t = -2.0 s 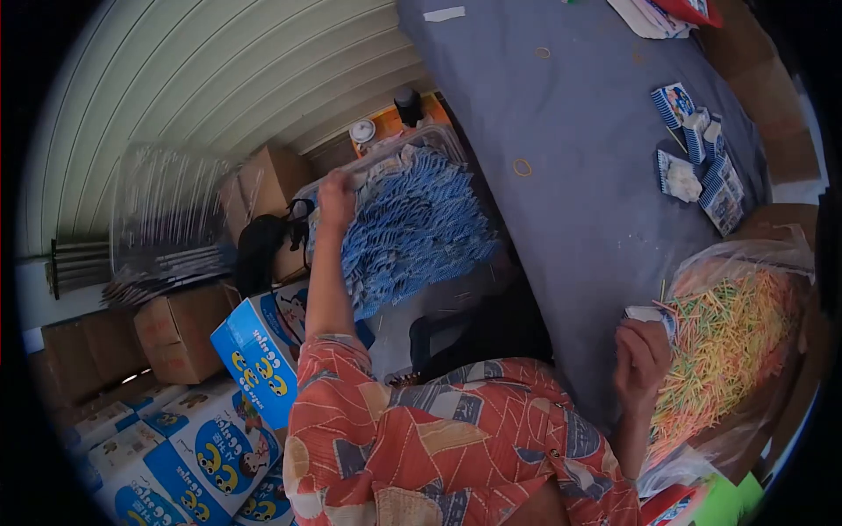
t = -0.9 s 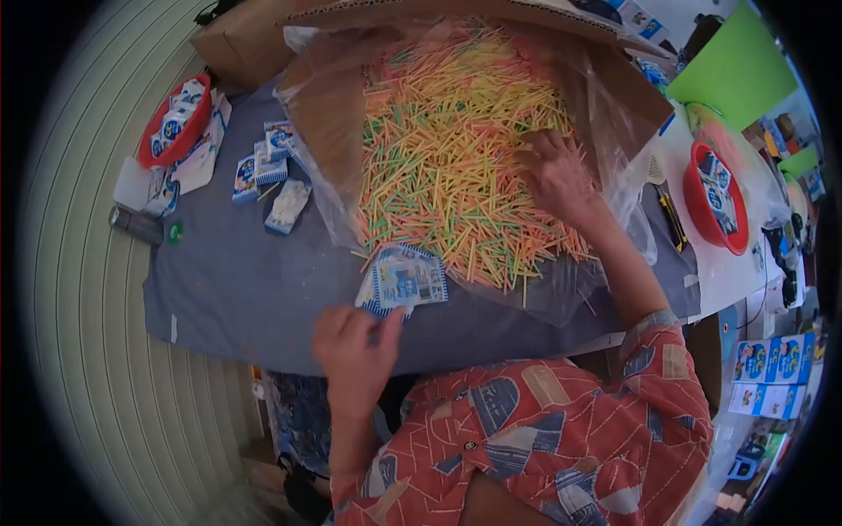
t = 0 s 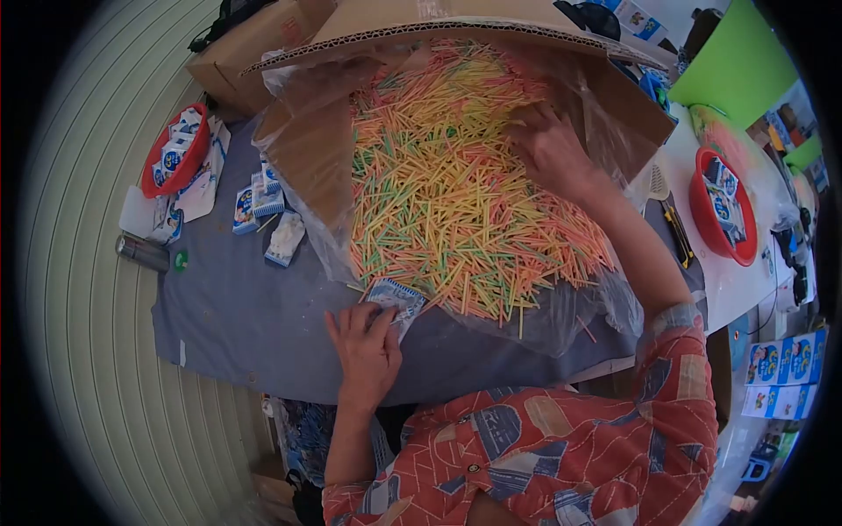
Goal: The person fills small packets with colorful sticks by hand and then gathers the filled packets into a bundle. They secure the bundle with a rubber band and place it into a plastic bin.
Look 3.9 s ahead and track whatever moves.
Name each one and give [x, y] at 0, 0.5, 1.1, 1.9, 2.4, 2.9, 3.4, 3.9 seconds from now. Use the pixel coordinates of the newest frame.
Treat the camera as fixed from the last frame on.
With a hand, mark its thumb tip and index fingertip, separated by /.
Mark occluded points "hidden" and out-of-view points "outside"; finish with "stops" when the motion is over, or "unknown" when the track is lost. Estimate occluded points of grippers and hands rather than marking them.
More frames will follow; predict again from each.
small blue-white packet: hidden [376, 301] [380, 306] [419, 224] [432, 210] [322, 318] [313, 340] [313, 340]
bunch of colorful sticks: hidden hidden [506, 95] [431, 185] hidden hidden hidden hidden
left hand: [394, 335]/[398, 311] [387, 330]/[388, 318] [383, 323]/[380, 314] [423, 240]/[417, 231] [422, 231]/[422, 223] [325, 324]/[316, 314] [412, 325]/[400, 306] [402, 321]/[396, 313]
right hand: [519, 151]/[512, 137] [495, 78]/[494, 64] [479, 90]/[468, 95] [409, 168]/[389, 194] [462, 82]/[428, 98] [417, 190]/[393, 177] [500, 77]/[498, 75] [471, 96]/[472, 77]

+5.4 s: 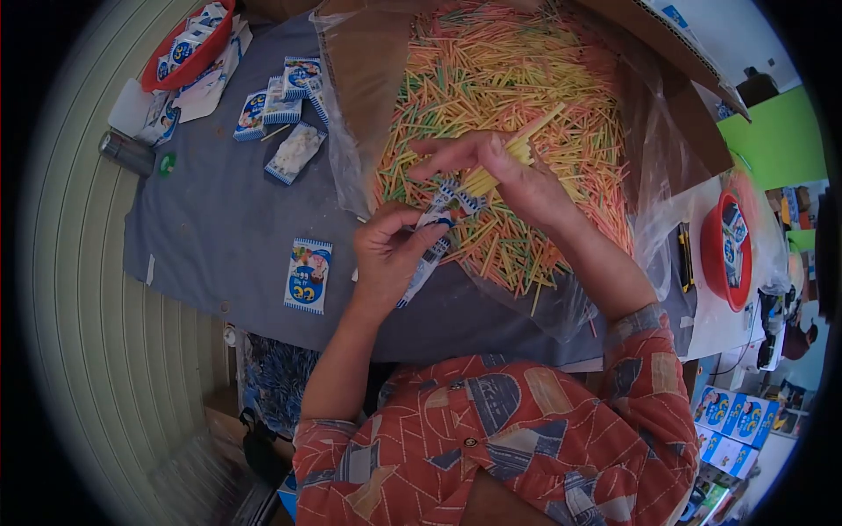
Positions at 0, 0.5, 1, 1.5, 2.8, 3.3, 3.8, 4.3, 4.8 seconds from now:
small blue-white packet: [445, 208] [438, 225] [404, 245] [418, 238] [445, 255] [454, 253] [458, 278] [481, 266] [488, 258]
bunch of colorful sticks: [508, 155] [516, 151] [512, 182] [493, 202] [550, 296] [529, 299] [550, 295] [567, 247] [557, 230]
left hand: [442, 232]/[434, 221] [436, 238]/[432, 221] [407, 280]/[410, 267] [409, 264]/[404, 256] [446, 275]/[435, 271] [442, 275]/[433, 268] [423, 279]/[419, 269] [471, 287]/[461, 276] [496, 264]/[492, 236]
right hand: [489, 144]/[426, 173] [497, 130]/[431, 159] [480, 174]/[439, 201] [492, 183]/[415, 206] [510, 313]/[485, 276] [489, 308]/[479, 276] [525, 325]/[496, 312] [575, 232]/[490, 255] [520, 240]/[482, 253]

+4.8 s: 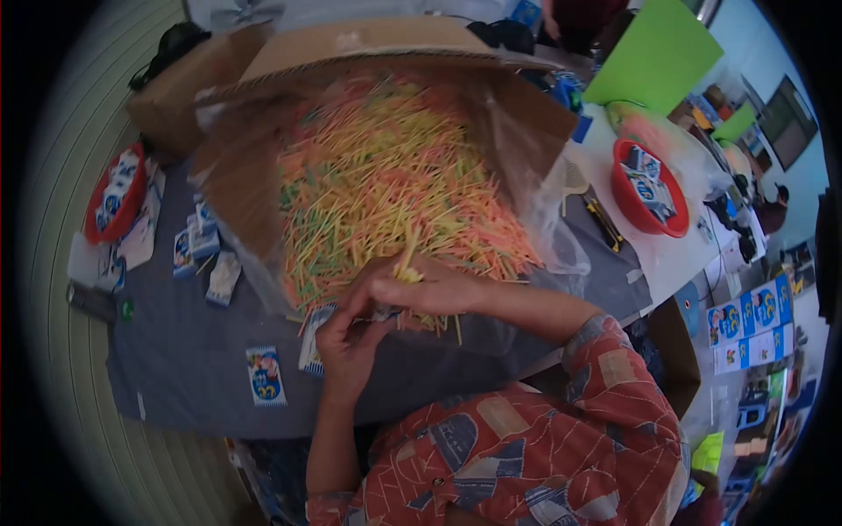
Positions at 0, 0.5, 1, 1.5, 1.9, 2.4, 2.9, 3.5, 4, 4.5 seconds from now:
small blue-white packet: [378, 313] [373, 288] [348, 349] [267, 372] stops
bunch of colorful sticks: [407, 270] [396, 244] hidden hidden hidden hidden hidden hidden hidden hidden
bunch of colorful sticks: hidden hidden hidden hidden hidden hidden [426, 114] [407, 164] [404, 168] [394, 196]
left hand: [388, 315]/[375, 294] [380, 298]/[381, 285] [333, 362]/[334, 352] [257, 370]/[242, 364] [354, 346]/[341, 336] [347, 345]/[336, 336] [344, 347]/[337, 337] [345, 356]/[341, 342] [347, 360]/[342, 354] [324, 357]/[324, 344]
right hand: [370, 291]/[359, 311] [363, 251]/[342, 273] [358, 331]/[329, 321] [455, 168]/[432, 144] [432, 97]/[422, 76] [422, 100]/[410, 85] [428, 130]/[428, 117] [379, 172]/[370, 165] [372, 176]/[383, 183] [376, 172]/[367, 213]

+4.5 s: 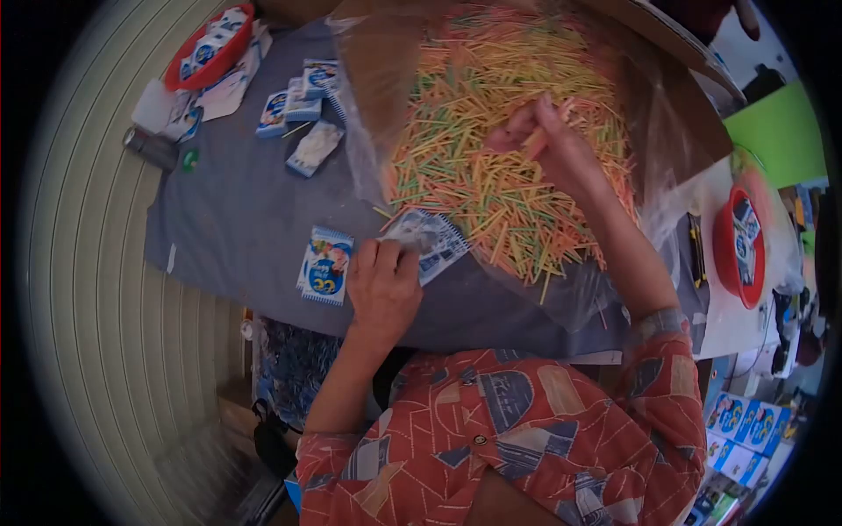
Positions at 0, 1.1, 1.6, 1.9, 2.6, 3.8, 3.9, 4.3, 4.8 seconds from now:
small blue-white packet: [410, 234] [489, 226] [345, 268] [337, 270] stops
small blue-white packet: hidden hidden hidden hidden [414, 230] [471, 185] [470, 182] [472, 181] [481, 174]
bunch of colorful sticks: [549, 129] [516, 213] hidden hidden hidden hidden hidden hidden hidden
bunch of colorful sticks: hidden hidden hidden hidden [588, 84] [526, 141] [519, 146] [515, 155] [529, 156]
left hand: [407, 265]/[413, 251] [486, 249]/[480, 227] [349, 274]/[353, 266] [427, 262]/[420, 240] [434, 262]/[435, 248] [471, 210]/[466, 204] [472, 204]/[467, 196] [473, 200]/[466, 192] [483, 189]/[477, 189]
right hand: [540, 97]/[512, 133] [523, 218]/[456, 168] [540, 106]/[530, 75] [585, 54]/[585, 27] [596, 101]/[587, 79] [550, 87]/[484, 104] [539, 106]/[478, 115] [522, 124]/[465, 127] [530, 161]/[480, 129]

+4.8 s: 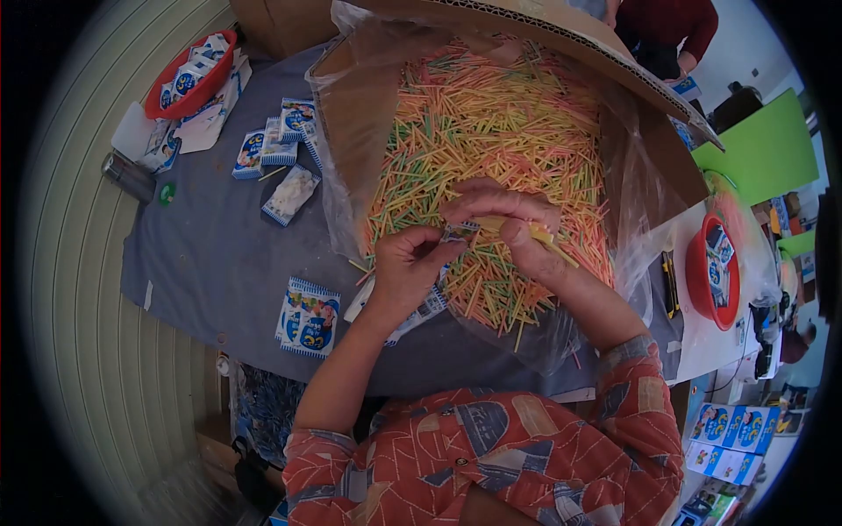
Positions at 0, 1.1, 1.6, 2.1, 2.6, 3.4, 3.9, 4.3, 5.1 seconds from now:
stack of empty blue-white packets: [418, 312] [418, 312] [418, 312] [418, 312] [418, 312] [418, 312] [418, 312] [403, 320] [419, 306]
small blue-white packet: [457, 233] [469, 207] [479, 205] [478, 198] [485, 198] [453, 202] [438, 278] [338, 326] [314, 328]
bunch of colorful sticks: [507, 227] [523, 195] [527, 188] [508, 189] [510, 190] hidden hidden hidden hidden
left hand: [459, 249]/[453, 248] [467, 222]/[457, 217] [473, 222]/[462, 215] [476, 216]/[471, 204] [484, 211]/[486, 190] [452, 230]/[455, 206] [454, 285]/[452, 261] [339, 347]/[326, 317] [412, 319]/[411, 309]
right hand: [508, 237]/[458, 197] [539, 167]/[504, 159] [550, 155]/[513, 154] [523, 160]/[482, 160] [519, 157]/[480, 166] [524, 165]/[526, 112] [456, 277]/[443, 270] [436, 314]/[425, 297] [568, 98]/[561, 66]

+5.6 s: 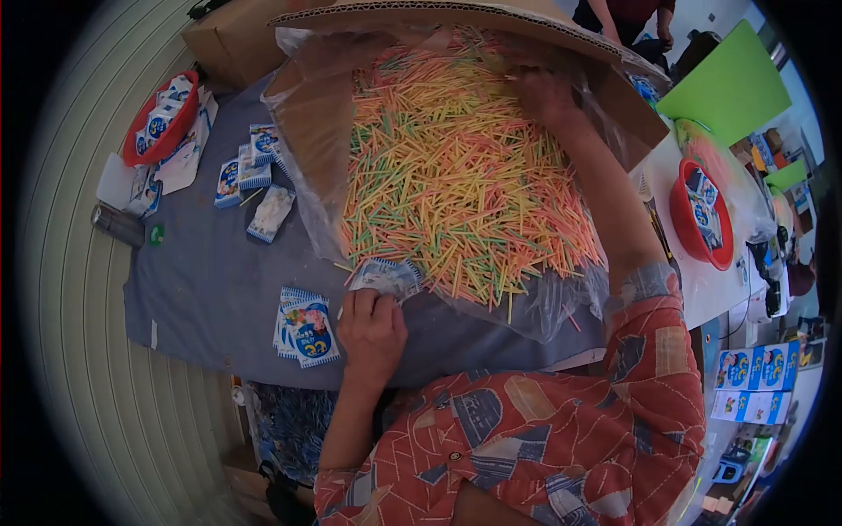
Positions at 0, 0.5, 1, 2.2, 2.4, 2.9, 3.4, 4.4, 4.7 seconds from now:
small blue-white packet: [376, 279] [367, 287] [372, 287] [423, 248] [359, 290] [314, 336] stops
bunch of colorful sticks: hidden [512, 139] [434, 219] hidden hidden hidden hidden hidden hidden
left hand: [393, 306]/[390, 301] [379, 305]/[378, 294] [376, 299]/[370, 293] [429, 257]/[424, 238] [361, 311]/[354, 288] [399, 320]/[397, 301] [389, 313]/[383, 300] [384, 314]/[385, 302] [376, 310]/[378, 300]
right hand: [523, 90]/[523, 84] [474, 139]/[461, 143] [436, 172]/[391, 200] [414, 211]/[372, 205] [446, 239]/[411, 220] [478, 229]/[470, 223] [522, 77]/[520, 67] [503, 101]/[511, 102] [501, 99]/[501, 91]

